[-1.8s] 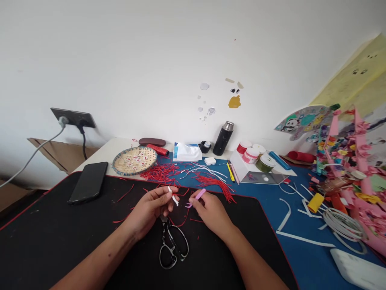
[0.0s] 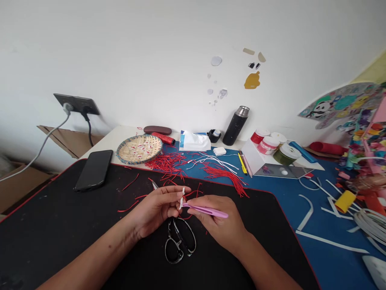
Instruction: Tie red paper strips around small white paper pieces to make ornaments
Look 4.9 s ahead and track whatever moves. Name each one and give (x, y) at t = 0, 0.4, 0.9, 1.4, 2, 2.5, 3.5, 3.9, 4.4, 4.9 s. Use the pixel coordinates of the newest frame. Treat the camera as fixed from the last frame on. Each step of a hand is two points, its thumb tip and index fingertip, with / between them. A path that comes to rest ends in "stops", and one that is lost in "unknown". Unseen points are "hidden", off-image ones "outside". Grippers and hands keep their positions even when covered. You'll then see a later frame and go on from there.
pink tweezers: (206, 211) (205, 212) (203, 206) (201, 195) (195, 180) (200, 181) (196, 186) (190, 181) (188, 189) (193, 201)
small white paper piece with red strip: (182, 199) (182, 200) (183, 200) (182, 201) (181, 189) (186, 187) (188, 192) (181, 182) stops
left hand: (186, 195)/(190, 189) (187, 196)/(191, 190) (188, 195)/(191, 190) (190, 197)/(192, 191) (186, 186)/(185, 182) (193, 182)/(188, 181) (194, 200)/(190, 192) (187, 188)/(182, 181) (185, 187)/(181, 179) (185, 179)/(179, 179)
right hand: (189, 210)/(184, 207) (188, 212)/(181, 208) (188, 208)/(182, 210) (188, 200)/(189, 208) (186, 181)/(190, 191) (190, 182)/(195, 191) (188, 188)/(195, 198) (194, 180)/(195, 181) (189, 191)/(186, 194) (186, 198)/(194, 209)

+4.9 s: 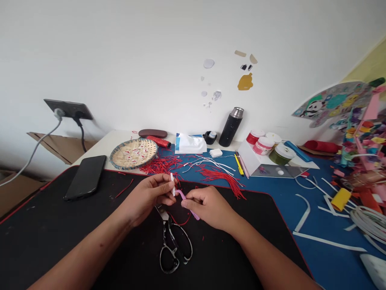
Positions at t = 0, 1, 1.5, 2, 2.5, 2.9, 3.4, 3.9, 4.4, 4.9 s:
pink tweezers: (189, 205) (192, 215) (191, 214) (187, 206) (190, 190) (193, 186) (192, 185) (193, 185) (190, 188) (192, 183)
small white paper piece with red strip: (173, 184) (175, 189) (174, 190) (172, 187) (177, 191) (176, 189) (175, 188) (176, 189) (178, 192) (180, 196)
left hand: (179, 184)/(174, 184) (181, 195)/(177, 189) (182, 195)/(177, 190) (180, 191)/(176, 187) (184, 195)/(179, 191) (182, 193)/(179, 189) (181, 192)/(177, 186) (182, 192)/(178, 188) (185, 196)/(181, 192) (187, 200)/(182, 196)
right hand: (181, 203)/(189, 214) (180, 204)/(185, 220) (179, 198)/(182, 218) (181, 202)/(177, 191) (183, 196)/(181, 197) (185, 191)/(183, 192) (184, 192)/(183, 193) (185, 191)/(183, 192) (182, 196)/(182, 200) (183, 190)/(187, 200)

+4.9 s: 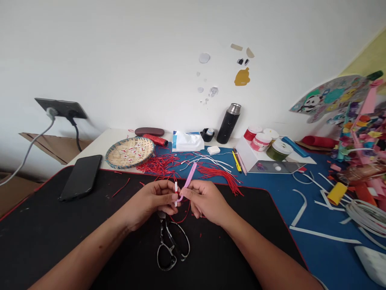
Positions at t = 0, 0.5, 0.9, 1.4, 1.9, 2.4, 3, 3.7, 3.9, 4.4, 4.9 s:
pink tweezers: (188, 181) (186, 185) (184, 184) (178, 193) (177, 197) (186, 216) (186, 206) (183, 190) (187, 183) stops
small white paper piece with red strip: (176, 194) (176, 197) (175, 196) (170, 191) (170, 188) (170, 193) (166, 188) (172, 192) (174, 195) (175, 200) (176, 201)
left hand: (183, 198)/(178, 194) (185, 201)/(179, 196) (183, 200)/(176, 196) (176, 195)/(173, 191) (177, 187)/(172, 186) (177, 194)/(173, 192) (175, 188)/(169, 189) (180, 193)/(174, 194) (182, 193)/(176, 196) (184, 200)/(178, 200) (185, 202)/(177, 201)
right hand: (179, 189)/(184, 198) (178, 190)/(185, 199) (178, 189)/(183, 200) (179, 195)/(175, 190) (178, 199)/(183, 210) (173, 205)/(178, 217) (176, 193)/(173, 208) (179, 194)/(176, 195) (181, 190)/(181, 195) (180, 188)/(185, 196) (180, 186)/(184, 195)

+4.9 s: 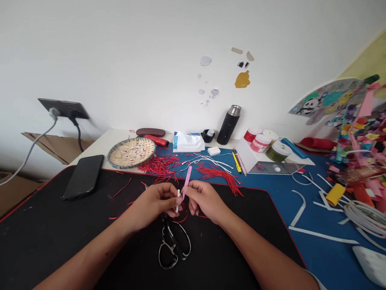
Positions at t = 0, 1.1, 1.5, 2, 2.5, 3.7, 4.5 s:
pink tweezers: (187, 181) (192, 179) (188, 202) (189, 203) stops
small white paper piece with red strip: (178, 201) (167, 183) (173, 187) (175, 186) (177, 189) (178, 190) (180, 191)
left hand: (187, 201)/(179, 200) (172, 181)/(167, 183) (178, 187)/(176, 187) (179, 186)/(177, 186) (183, 189)/(178, 191) (184, 191)/(177, 193) (183, 192)/(178, 194)
right hand: (181, 186)/(185, 195) (192, 177)/(190, 173) (184, 188)/(181, 184) (184, 188)/(181, 190) (182, 192)/(179, 189) (183, 193)/(179, 193) (184, 194)/(181, 196)

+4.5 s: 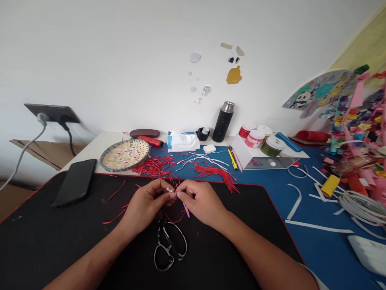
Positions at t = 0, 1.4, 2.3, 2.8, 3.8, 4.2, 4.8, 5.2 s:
left hand: (176, 193)/(172, 195) (176, 190)/(172, 192) (175, 191)/(173, 193) (177, 194)/(174, 195) (175, 186)/(169, 190) (173, 186)/(171, 186) (171, 185)/(169, 187) (169, 183)/(167, 185)

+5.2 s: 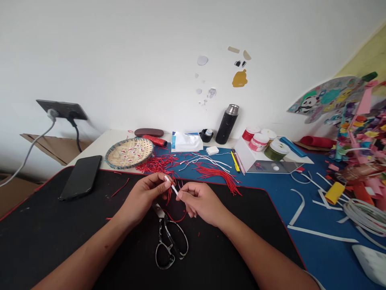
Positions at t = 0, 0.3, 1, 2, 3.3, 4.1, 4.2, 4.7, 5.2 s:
pink tweezers: (184, 199) (185, 201) (185, 199) (181, 205) (180, 188) (191, 180) (190, 180) (194, 179) (188, 190)
small white paper piece with red strip: (173, 187) (173, 188) (166, 181) (169, 186) (171, 190) (170, 187) (169, 186) (168, 184) (167, 183)
left hand: (173, 182)/(170, 184) (174, 184)/(171, 186) (168, 176)/(165, 179) (171, 179)/(168, 184) (177, 185)/(172, 188) (174, 181)/(171, 186) (173, 180)/(170, 184) (171, 179)/(168, 183) (168, 178)/(169, 179)
right hand: (178, 194)/(178, 201) (180, 196)/(181, 201) (180, 203)/(184, 195) (177, 200)/(173, 200) (177, 194)/(176, 193) (183, 184)/(180, 183) (182, 184)/(180, 183) (181, 185)/(182, 188) (184, 195)/(181, 193)

